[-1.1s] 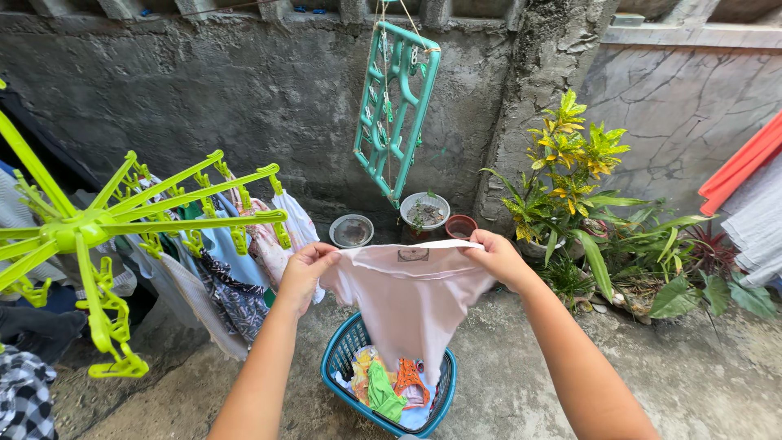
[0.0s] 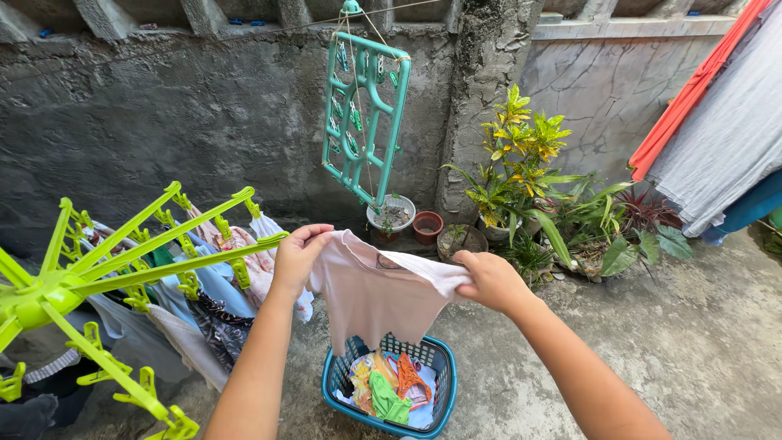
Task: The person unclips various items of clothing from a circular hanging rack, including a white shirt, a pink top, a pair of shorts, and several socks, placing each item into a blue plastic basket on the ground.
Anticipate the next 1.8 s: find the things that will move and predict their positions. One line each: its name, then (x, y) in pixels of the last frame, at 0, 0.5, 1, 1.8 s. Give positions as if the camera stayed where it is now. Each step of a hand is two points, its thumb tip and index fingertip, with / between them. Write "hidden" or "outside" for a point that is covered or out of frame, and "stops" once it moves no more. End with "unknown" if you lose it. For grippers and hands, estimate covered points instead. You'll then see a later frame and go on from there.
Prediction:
pale pink T-shirt: (385, 293) (410, 297) (413, 323) (402, 315)
left hand: (329, 236)/(331, 228) (341, 254)/(347, 239) (366, 281)/(375, 287) (410, 299)/(407, 293)
right hand: (457, 288)/(456, 260) (481, 245)/(471, 254) (445, 266)/(446, 274) (422, 295)/(418, 296)

